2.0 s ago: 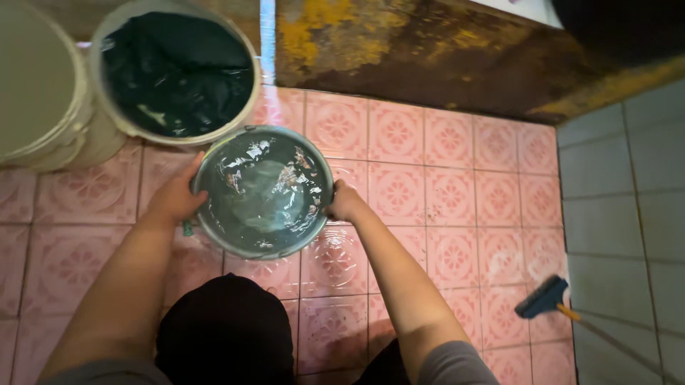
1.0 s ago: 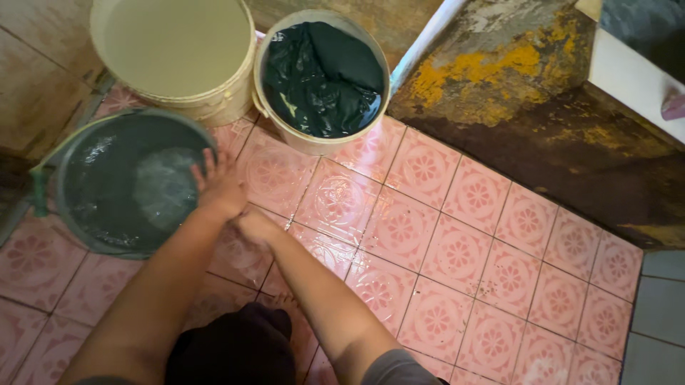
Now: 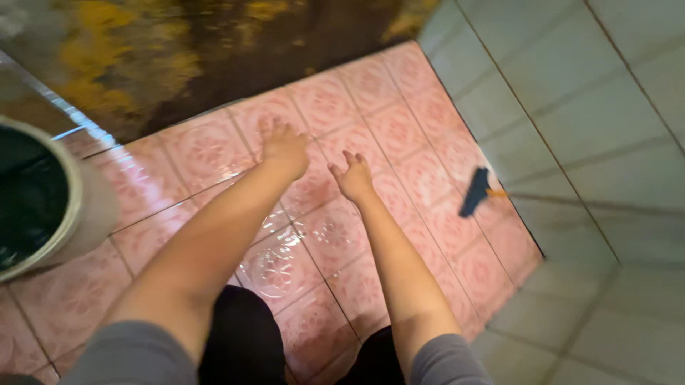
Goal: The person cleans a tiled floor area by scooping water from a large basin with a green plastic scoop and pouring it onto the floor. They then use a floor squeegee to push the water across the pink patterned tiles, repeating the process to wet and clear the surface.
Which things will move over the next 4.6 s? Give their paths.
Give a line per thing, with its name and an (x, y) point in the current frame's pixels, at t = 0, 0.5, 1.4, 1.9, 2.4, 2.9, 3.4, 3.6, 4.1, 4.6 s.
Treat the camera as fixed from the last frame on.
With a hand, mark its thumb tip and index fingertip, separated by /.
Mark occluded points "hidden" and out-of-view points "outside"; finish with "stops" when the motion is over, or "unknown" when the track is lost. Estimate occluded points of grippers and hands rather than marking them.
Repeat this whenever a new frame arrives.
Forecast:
long-handled floor brush with blue head and yellow grip: (562, 202) (562, 202) (562, 202) (562, 202) outside outside (520, 189) (556, 164) (487, 153) (515, 184)
left hand: (303, 160)/(301, 138) (457, 194)/(478, 157) outside outside outside outside outside outside (628, 154)/(616, 151) outside
right hand: (331, 167)/(347, 152) (458, 198)/(494, 172) outside outside outside outside unknown

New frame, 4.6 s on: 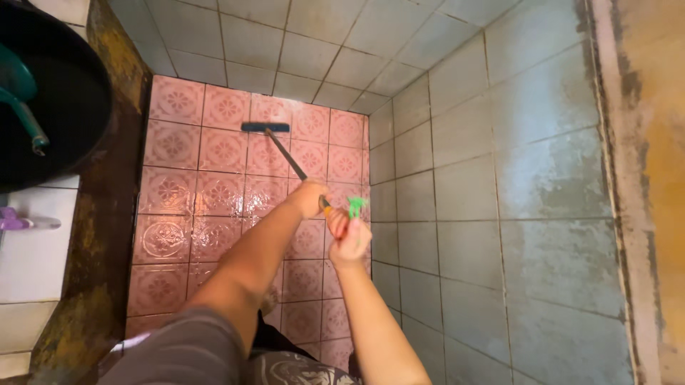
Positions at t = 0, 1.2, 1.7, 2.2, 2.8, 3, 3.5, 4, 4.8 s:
long-handled floor brush with blue head and yellow grip: (299, 171) (284, 183) (224, 135) (182, 117) (159, 126) (158, 115) (149, 118) (169, 130) (260, 168)
left hand: (335, 205)/(330, 202) (312, 214)/(309, 212) (248, 164)/(245, 164) (207, 147)/(203, 146) (182, 143)/(181, 143) (176, 138)/(175, 139) (167, 147)/(168, 143) (177, 158)/(179, 153) (272, 203)/(277, 196)
right hand: (357, 214)/(343, 232) (316, 221)/(309, 240) (200, 153)/(209, 174) (135, 129)/(156, 153) (92, 128)/(123, 155) (84, 123)/(113, 146) (52, 157)/(92, 166) (54, 171)/(92, 177) (240, 181)/(247, 192)

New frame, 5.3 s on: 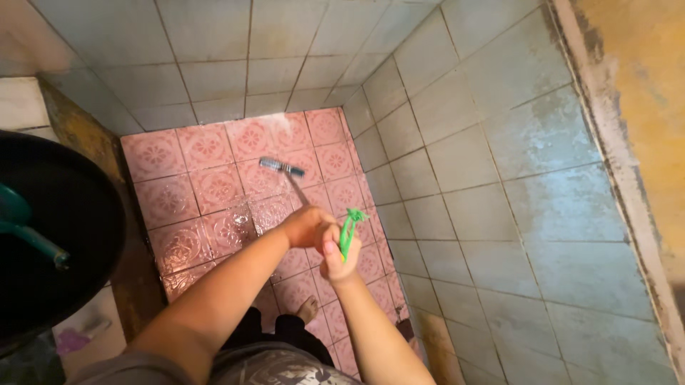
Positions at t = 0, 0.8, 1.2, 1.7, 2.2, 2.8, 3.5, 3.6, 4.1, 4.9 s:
long-handled floor brush with blue head and yellow grip: (305, 201) (325, 237) (330, 305) (322, 341) (268, 341) (280, 373) (314, 364) (303, 352) (281, 383) outside
left hand: (331, 233)/(334, 229) (352, 268)/(353, 262) (362, 323)/(359, 316) (353, 337)/(350, 337) (308, 345)/(301, 337) (325, 347)/(318, 337) (351, 346)/(342, 347) (345, 339)/(336, 339) (330, 351)/(326, 346) outside
right hand: (326, 234)/(324, 238) (348, 268)/(350, 277) (368, 356)/(369, 365) outside outside outside outside outside outside outside

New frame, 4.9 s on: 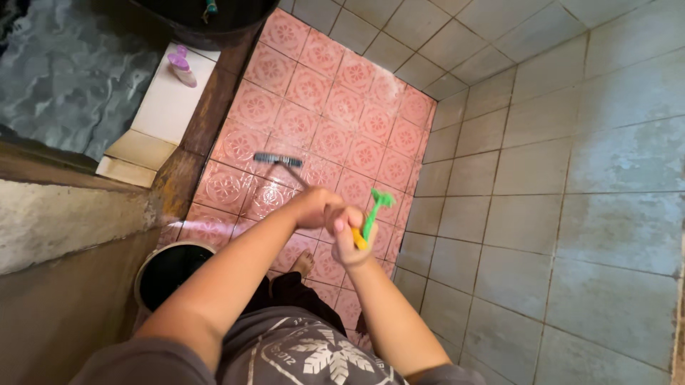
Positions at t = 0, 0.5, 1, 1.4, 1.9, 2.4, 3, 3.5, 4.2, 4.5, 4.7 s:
long-handled floor brush with blue head and yellow grip: (306, 187) (285, 202) (269, 178) (262, 155) (300, 122) (321, 70) (342, 30) (360, 30) (376, 23) (389, 36) (393, 46)
left hand: (342, 220)/(341, 215) (323, 229)/(316, 230) (303, 216)/(299, 212) (296, 194)/(291, 192) (331, 162)/(331, 155) (357, 108)/(352, 105) (371, 74)/(369, 70) (380, 79)/(379, 75) (393, 82)/(390, 78) (404, 93)/(405, 88) (408, 102)/(406, 98)
right hand: (337, 223)/(339, 234) (338, 270)/(333, 266) (330, 255)/(313, 247) (300, 203)/(298, 213) (334, 152)/(332, 164) (380, 72)/(372, 92) (392, 37)/(386, 55) (398, 36)/(394, 57) (398, 45)/(397, 55) (410, 58)/(407, 71) (420, 63)/(420, 80)

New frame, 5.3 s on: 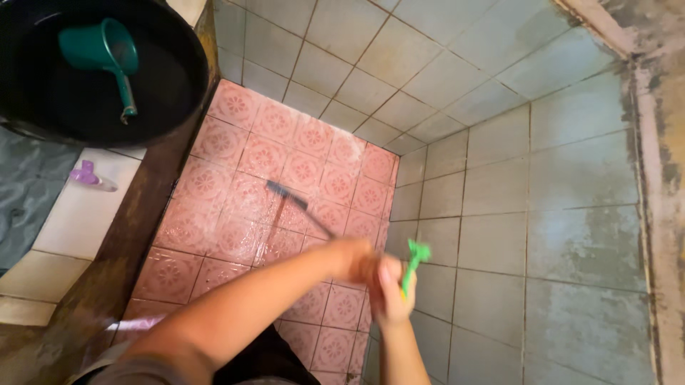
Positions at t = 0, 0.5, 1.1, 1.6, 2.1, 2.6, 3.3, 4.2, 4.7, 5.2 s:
long-handled floor brush with blue head and yellow grip: (327, 232) (334, 234) (378, 240) (394, 217) (432, 200) (441, 200) (445, 231) (459, 226) (463, 220) (475, 222)
left hand: (363, 272)/(364, 269) (360, 279)/(361, 275) (389, 290)/(389, 287) (405, 255)/(404, 251) (439, 238)/(436, 231) (439, 232)/(438, 224) (453, 267)/(454, 264) (467, 261)/(462, 255) (469, 249)/(467, 245) (491, 240)/(482, 241)
right hand: (381, 269)/(378, 277) (348, 291)/(348, 289) (386, 291)/(387, 299) (417, 266)/(410, 269) (467, 246)/(456, 251) (464, 237)/(455, 240) (510, 288)/(499, 291) (517, 269)/(498, 273) (521, 259)/(506, 264) (553, 260)/(529, 263)

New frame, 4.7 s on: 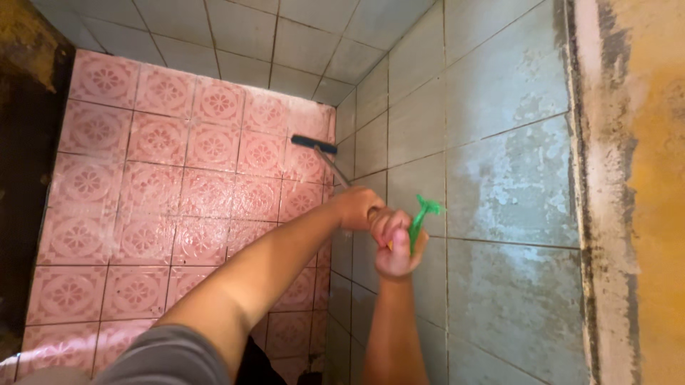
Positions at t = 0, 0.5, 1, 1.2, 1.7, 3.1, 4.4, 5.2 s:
long-handled floor brush with blue head and yellow grip: (345, 182) (360, 182) (348, 213) (339, 182) (343, 161) (338, 213) (115, 313) (8, 331)
left hand: (375, 215)/(374, 210) (401, 199)/(393, 202) (378, 264)/(377, 251) (366, 232)/(362, 222) (372, 206)/(366, 201) (363, 272)/(363, 260) (190, 342)/(195, 332) (121, 357)/(128, 332)
right hand: (393, 230)/(386, 236) (437, 224)/(413, 231) (387, 265)/(377, 275) (372, 227)/(362, 232) (376, 200)/(375, 196) (372, 262)/(362, 281) outside outside

